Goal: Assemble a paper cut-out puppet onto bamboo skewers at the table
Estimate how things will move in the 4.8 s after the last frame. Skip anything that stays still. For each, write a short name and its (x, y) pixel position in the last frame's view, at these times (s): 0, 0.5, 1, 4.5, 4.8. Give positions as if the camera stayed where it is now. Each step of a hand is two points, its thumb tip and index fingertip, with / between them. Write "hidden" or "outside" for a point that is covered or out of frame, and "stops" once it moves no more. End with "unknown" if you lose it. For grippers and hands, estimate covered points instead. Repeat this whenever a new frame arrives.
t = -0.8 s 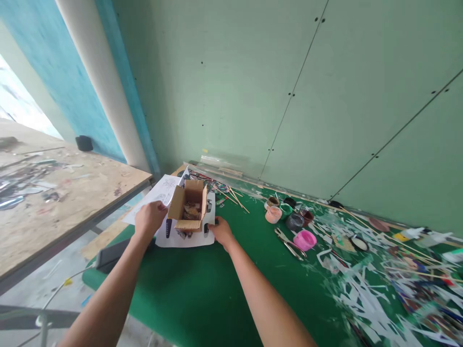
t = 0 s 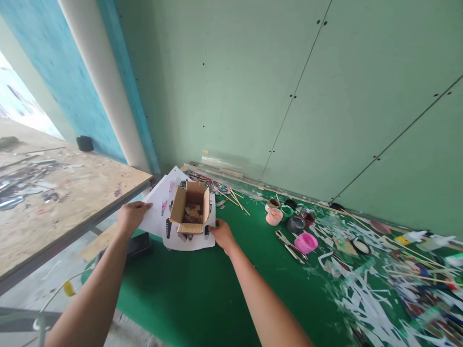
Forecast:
white printed template sheets: (161, 201) (161, 201) (157, 204) (160, 201) (161, 220)
left hand: (151, 204)/(147, 209) (158, 204)/(154, 201) (182, 203)/(183, 202) (158, 199)/(150, 192) (173, 199)/(168, 207)

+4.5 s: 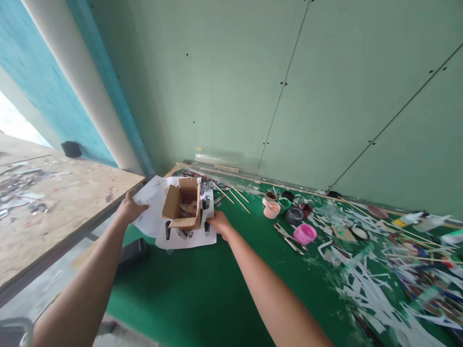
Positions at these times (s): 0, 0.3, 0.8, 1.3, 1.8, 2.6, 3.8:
small open cardboard box: (184, 204) (183, 204) (157, 198) stops
paper sheet printed with black puppet parts: (191, 227) (191, 227) (192, 217) (220, 211) (252, 281) (248, 271) (244, 263)
white printed template sheets: (153, 204) (154, 224) stops
left hand: (151, 202)/(142, 196) (166, 201)/(162, 210) (142, 195)/(144, 201) unknown
right hand: (205, 221)/(201, 215) (205, 220)/(202, 215) (211, 221)/(208, 216) (234, 220)/(232, 224) (283, 270)/(280, 263) (259, 333)/(257, 299) (274, 316)/(270, 322)

